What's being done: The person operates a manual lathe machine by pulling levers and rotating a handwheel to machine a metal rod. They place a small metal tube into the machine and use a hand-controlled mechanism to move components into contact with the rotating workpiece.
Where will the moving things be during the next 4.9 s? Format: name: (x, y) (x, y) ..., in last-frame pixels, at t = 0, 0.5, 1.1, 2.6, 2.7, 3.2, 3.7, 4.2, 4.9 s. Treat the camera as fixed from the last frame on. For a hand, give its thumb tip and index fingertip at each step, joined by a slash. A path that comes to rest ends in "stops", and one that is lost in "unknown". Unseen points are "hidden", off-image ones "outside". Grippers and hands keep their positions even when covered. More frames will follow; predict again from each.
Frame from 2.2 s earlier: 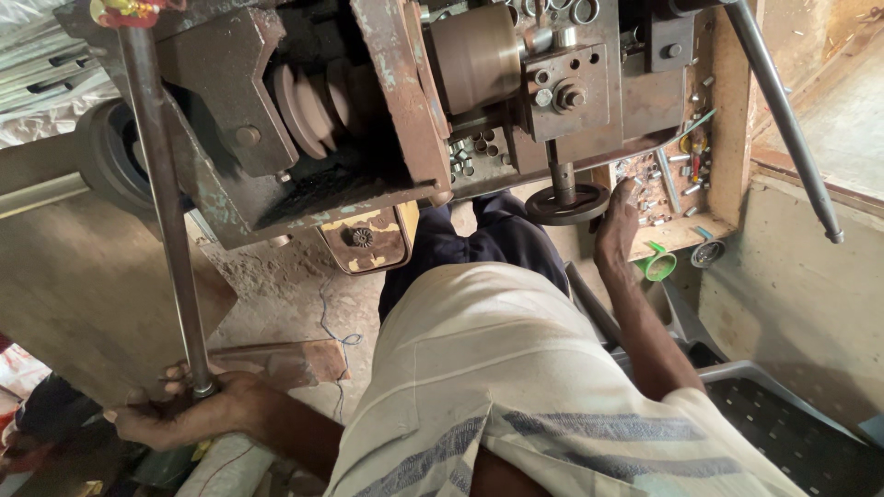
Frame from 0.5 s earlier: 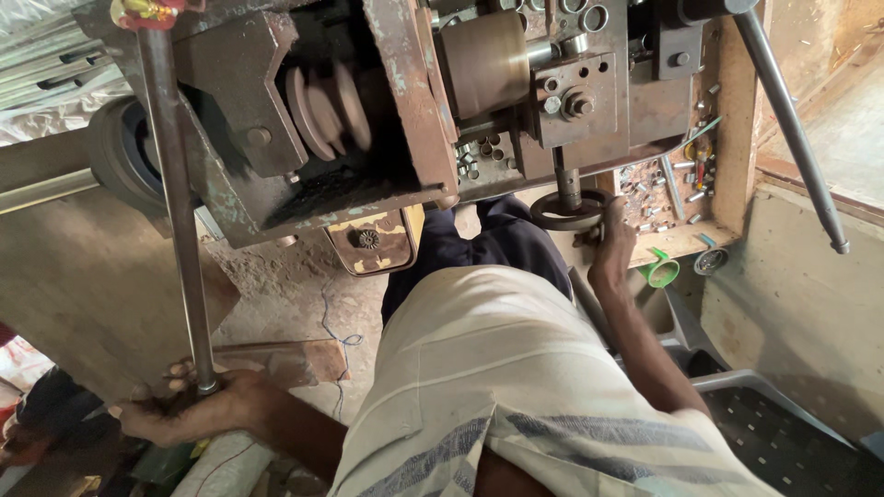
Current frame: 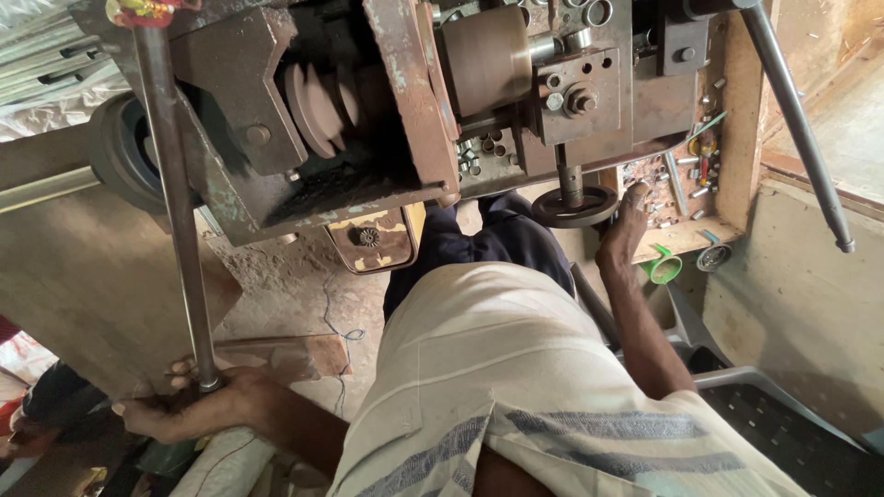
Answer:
left hand: (131, 406)/(144, 385) (129, 416)/(140, 389) (172, 385)/(145, 399) (130, 407)/(144, 381) (128, 406)/(144, 385) (130, 412)/(141, 388) (194, 372)/(147, 412) (127, 411)/(140, 385) (126, 408)/(136, 384)
right hand: (647, 191)/(603, 198) (577, 213)/(567, 220) (569, 229)/(558, 219) (647, 188)/(605, 214) (647, 184)/(603, 201) (544, 208)/(546, 214) (561, 210)/(552, 213) (588, 211)/(580, 207) (644, 193)/(600, 201)

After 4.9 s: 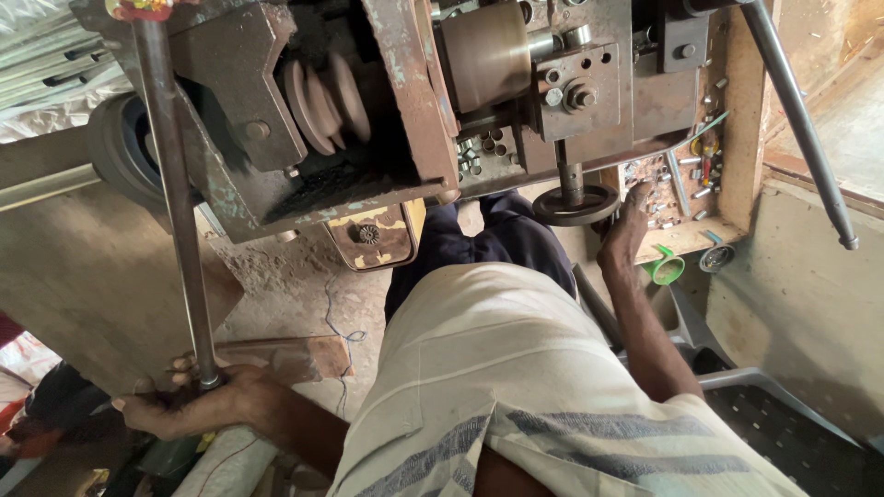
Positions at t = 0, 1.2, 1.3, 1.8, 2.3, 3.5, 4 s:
left hand: (130, 405)/(140, 381) (130, 407)/(145, 384) (156, 396)/(146, 394) (124, 408)/(136, 381) (130, 409)/(143, 383) (173, 381)/(142, 389) (131, 406)/(132, 379)
right hand: (648, 190)/(603, 199) (559, 233)/(555, 244) (571, 214)/(569, 221) (590, 220)/(587, 201) (637, 197)/(600, 207) (596, 219)/(586, 226) (545, 222)/(539, 225)

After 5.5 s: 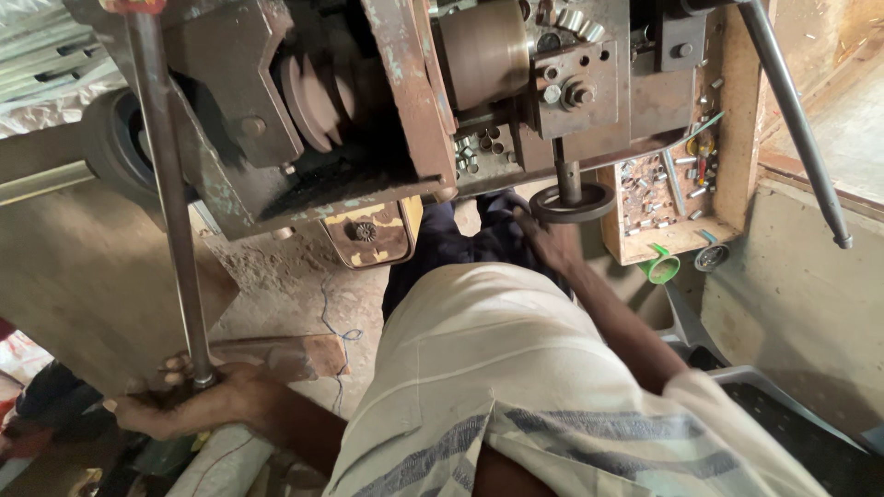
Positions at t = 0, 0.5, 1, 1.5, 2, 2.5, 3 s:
long steel lever with red top: (174, 200) (188, 204) (180, 206) (181, 207) (181, 206) (179, 206) (189, 215)
left hand: (125, 407)/(131, 381) (170, 387)/(146, 395) (120, 409)/(139, 385) (128, 410)/(141, 386) (133, 416)/(143, 388) (132, 416)/(143, 395) (197, 372)/(144, 415)
right hand: (527, 213)/(534, 216) (559, 214)/(558, 215) (594, 215)/(580, 210) (634, 198)/(597, 206) (647, 182)/(604, 202) (545, 206)/(545, 204) (571, 216)/(570, 205)

